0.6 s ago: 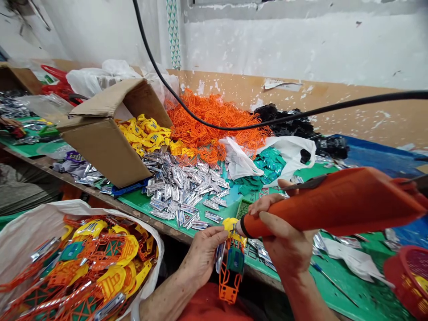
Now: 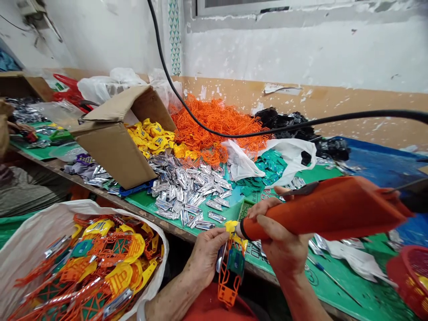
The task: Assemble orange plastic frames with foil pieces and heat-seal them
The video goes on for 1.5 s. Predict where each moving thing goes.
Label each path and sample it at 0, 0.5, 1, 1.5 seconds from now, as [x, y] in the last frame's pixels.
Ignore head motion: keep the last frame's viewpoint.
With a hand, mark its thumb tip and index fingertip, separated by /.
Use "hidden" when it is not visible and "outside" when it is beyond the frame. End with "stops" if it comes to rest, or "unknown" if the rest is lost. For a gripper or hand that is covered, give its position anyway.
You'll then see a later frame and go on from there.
orange electric screwdriver: [320, 210] [324, 172] hidden hidden
assembled orange and yellow toy car body: [232, 262] [220, 276] [197, 286] [166, 278]
left hand: [235, 232]/[234, 236] [225, 237]/[233, 242] [196, 256]/[213, 269] [141, 283]/[159, 264]
right hand: [259, 213]/[279, 188] [307, 194]/[327, 184] unknown

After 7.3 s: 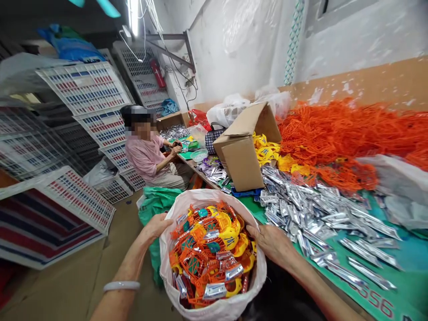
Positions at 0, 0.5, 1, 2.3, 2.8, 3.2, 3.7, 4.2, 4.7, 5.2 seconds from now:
white sack of toy car bodies: [211, 254] [198, 251] [197, 247] [190, 236] [195, 241] [211, 254] [201, 239] [217, 249] [211, 256] [214, 261]
left hand: [177, 219]/[175, 220] [163, 211]/[164, 211] [147, 225]/[152, 222] [143, 213]/[146, 212] [145, 210]/[146, 209] [164, 231]/[167, 235] [149, 213]/[153, 214] [181, 229]/[180, 214] [208, 282]/[215, 247] [204, 268]/[202, 255]
right hand: [249, 225]/[255, 243] [241, 210]/[240, 229] [235, 217]/[238, 235] [239, 199]/[247, 218] [242, 194]/[248, 211] unknown

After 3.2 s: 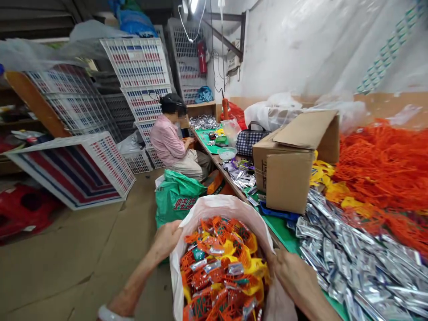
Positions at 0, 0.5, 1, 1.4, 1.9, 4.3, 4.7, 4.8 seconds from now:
white sack of toy car bodies: [226, 266] [223, 251] [233, 263] [226, 269] [229, 277] [265, 272] stops
left hand: [183, 225]/[184, 229] [173, 203]/[176, 203] [200, 228]/[201, 212] [214, 291]/[228, 256] [213, 275]/[213, 260] [276, 269]/[274, 257] outside outside

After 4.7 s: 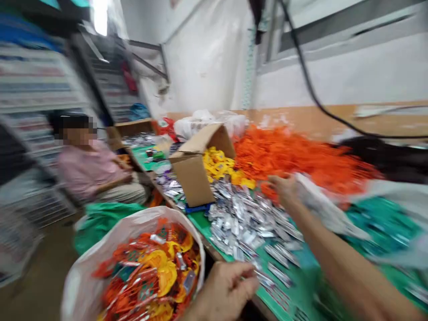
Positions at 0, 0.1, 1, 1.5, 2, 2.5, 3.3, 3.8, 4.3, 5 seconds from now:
orange plastic lattice frame: [270, 189] [267, 187] outside outside outside outside outside outside outside [275, 301]
left hand: [255, 281]/[260, 282] [257, 272]/[264, 267] outside outside outside outside outside outside [310, 315]/[303, 301] [274, 263]/[277, 267]
right hand: [268, 170]/[271, 169] [271, 182]/[273, 181] outside outside outside outside outside unknown

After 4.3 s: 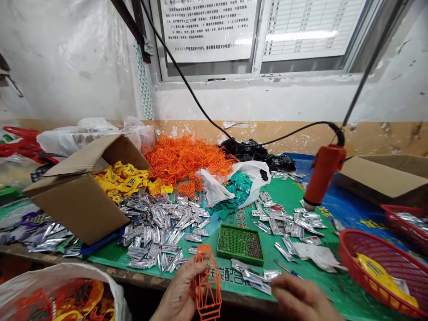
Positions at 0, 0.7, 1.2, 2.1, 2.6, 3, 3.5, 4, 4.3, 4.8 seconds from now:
orange plastic lattice frame: [208, 283] [194, 274] [195, 280] outside [207, 294] [199, 279] [207, 285] [208, 285] [214, 294] [218, 306]
teal plastic canopy piece: hidden hidden [218, 227] outside [220, 281] [214, 286] [220, 284] [221, 291] [226, 295] [230, 308]
left hand: [211, 264]/[209, 258] [190, 246]/[194, 247] [194, 251]/[197, 253] [208, 298]/[211, 284] [220, 307]/[195, 258] [206, 292]/[203, 275] [208, 275]/[209, 269] [220, 284]/[221, 270] [219, 285]/[221, 272] [220, 295]/[224, 286]
right hand: [264, 269]/[264, 278] [220, 218]/[222, 212] [221, 223]/[216, 219] outside/[198, 298] [213, 282]/[210, 264] [205, 290]/[211, 270] [212, 294]/[220, 271] [216, 302]/[220, 274] [225, 303]/[226, 281] [227, 319]/[232, 291]

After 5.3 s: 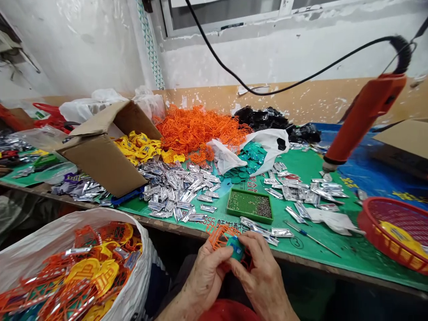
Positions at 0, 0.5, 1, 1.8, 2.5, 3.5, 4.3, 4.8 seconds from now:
orange electric screwdriver: [361, 120] [361, 120] [305, 129] [273, 148] [271, 154] [280, 152] stops
orange plastic lattice frame: [227, 244] [226, 236] [228, 235] [230, 230] [233, 230] stops
teal plastic canopy piece: [235, 248] [230, 239] [230, 234] [231, 227] [233, 226] stops
left hand: [235, 245]/[234, 232] [238, 242]/[238, 229] [233, 233]/[234, 220] [234, 226]/[233, 215] [238, 224]/[237, 214] stops
right hand: [235, 252]/[236, 241] [234, 247]/[239, 230] [288, 143]/[306, 128] [255, 156]/[268, 156] [253, 163]/[264, 153] [261, 161]/[269, 154] [261, 162]/[268, 159] [261, 162]/[268, 161]

